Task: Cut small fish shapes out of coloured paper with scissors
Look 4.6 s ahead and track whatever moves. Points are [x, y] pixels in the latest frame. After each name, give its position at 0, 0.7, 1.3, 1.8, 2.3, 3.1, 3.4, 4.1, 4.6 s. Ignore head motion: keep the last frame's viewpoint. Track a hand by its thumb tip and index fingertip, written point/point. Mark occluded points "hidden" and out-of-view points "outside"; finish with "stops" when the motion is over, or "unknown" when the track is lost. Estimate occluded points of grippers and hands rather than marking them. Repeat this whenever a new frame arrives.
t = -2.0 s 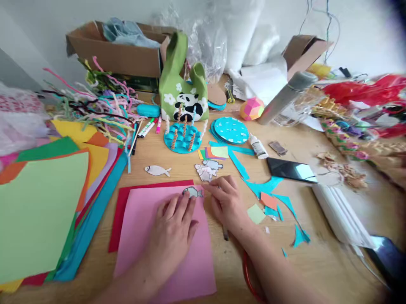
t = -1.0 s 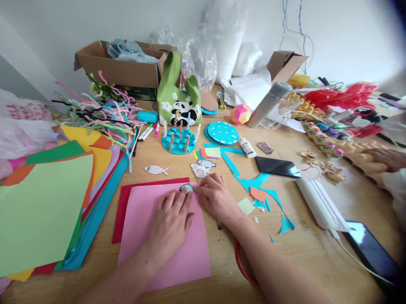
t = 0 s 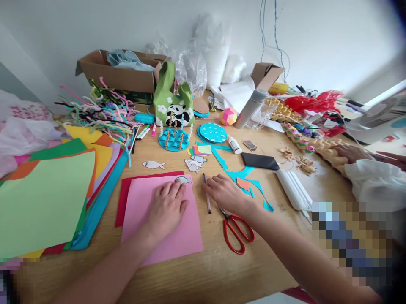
pen with black tip: [207, 193] [209, 182] [202, 188] [204, 184] [203, 185] [236, 207] [241, 210] [189, 165] [187, 166]
right hand: [211, 189]/[209, 192] [201, 177]/[193, 174] [196, 185]/[186, 180] [198, 182]/[188, 177] [197, 182]/[186, 177] [240, 221]/[227, 210] [237, 224]/[229, 212] [184, 166]/[185, 169] [182, 170]/[182, 174]

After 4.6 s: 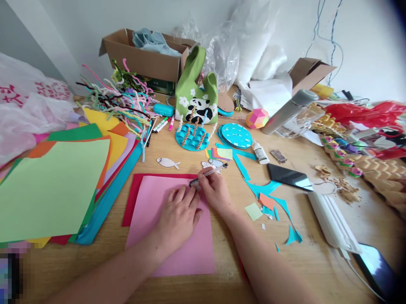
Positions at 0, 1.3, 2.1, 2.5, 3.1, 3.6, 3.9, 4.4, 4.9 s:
right hand: [199, 175]/[199, 180] [202, 173]/[201, 178] [203, 175]/[203, 175] [205, 175]/[204, 176] [206, 173]/[206, 174] [207, 173]/[207, 173] [209, 173]/[209, 173] [209, 174]/[209, 175] [208, 174]/[210, 177]

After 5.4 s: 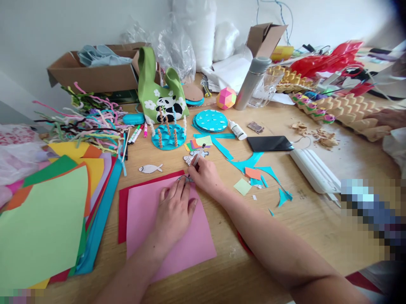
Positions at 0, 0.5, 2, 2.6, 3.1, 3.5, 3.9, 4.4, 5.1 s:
pen with black tip: [193, 162] [193, 162] [199, 160] [199, 159] [198, 161] [197, 159] [200, 165] [201, 171] [202, 171]
right hand: [191, 167]/[193, 168] [191, 168]/[192, 169] [194, 162]/[196, 167] [193, 164]/[196, 169] [193, 165]/[196, 169] [192, 167]/[195, 171] [196, 172]/[198, 176] [198, 173]/[201, 178] [199, 175]/[202, 180]

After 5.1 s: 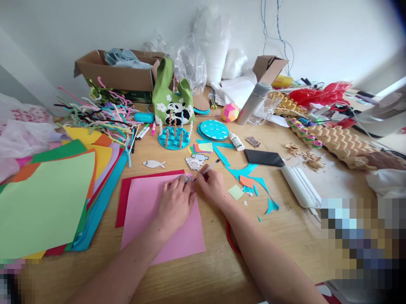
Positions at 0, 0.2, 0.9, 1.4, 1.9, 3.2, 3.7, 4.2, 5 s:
pen with black tip: [202, 171] [204, 171] [191, 155] [187, 163] [186, 164] [184, 165] stops
left hand: [193, 192]/[192, 183] [192, 192]/[193, 181] [194, 195]/[190, 184] [188, 196]/[190, 190] [188, 199]/[190, 195] [188, 200]/[190, 199] [186, 202]/[190, 199] [186, 202]/[190, 200] [188, 199]/[189, 200]
right hand: [199, 175]/[201, 180] [200, 173]/[202, 178] [182, 161]/[183, 164] [180, 168]/[181, 172] [179, 171]/[180, 174] [177, 172]/[178, 176] [177, 173]/[178, 176] stops

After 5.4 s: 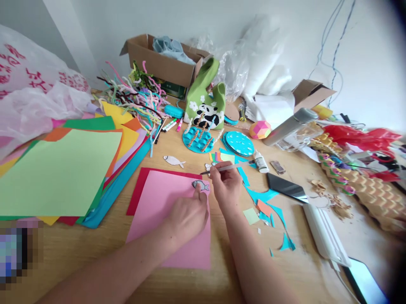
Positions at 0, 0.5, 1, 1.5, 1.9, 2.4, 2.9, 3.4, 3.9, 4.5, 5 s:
pen with black tip: [221, 169] [255, 195] [218, 197] [215, 197] [216, 197] [215, 198] [216, 198] [216, 198] [217, 199] [221, 197] [225, 194]
left hand: [203, 204]/[200, 196] [198, 193]/[198, 185] [204, 185]/[195, 179] [203, 184]/[195, 179] [203, 185]/[195, 180] [202, 184]/[195, 181] [199, 184]/[195, 183] [194, 188]/[198, 186] [192, 193]/[203, 186] [189, 193]/[204, 186] [186, 194]/[202, 185]
right hand: [212, 168]/[214, 172] [243, 190]/[242, 190] [212, 198]/[208, 197] [209, 197]/[205, 196] [208, 197]/[205, 195] [208, 198]/[205, 198] [209, 198]/[207, 199] [209, 198]/[207, 200] [212, 199]/[208, 199] [215, 196]/[212, 199] [217, 194]/[216, 196]

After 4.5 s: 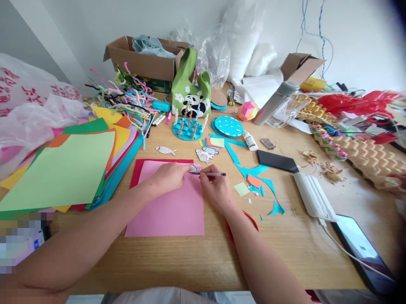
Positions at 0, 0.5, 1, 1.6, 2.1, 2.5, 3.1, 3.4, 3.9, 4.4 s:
pen with black tip: [208, 174] [212, 171] stops
left hand: [180, 175]/[195, 168] [179, 177]/[193, 168] [180, 176]/[194, 168] [185, 174]/[195, 171] [189, 172]/[193, 172] [191, 174]/[198, 175] stops
right hand: [203, 174]/[201, 177] [205, 172]/[205, 175] [208, 172]/[207, 174] [208, 171]/[208, 173] stops

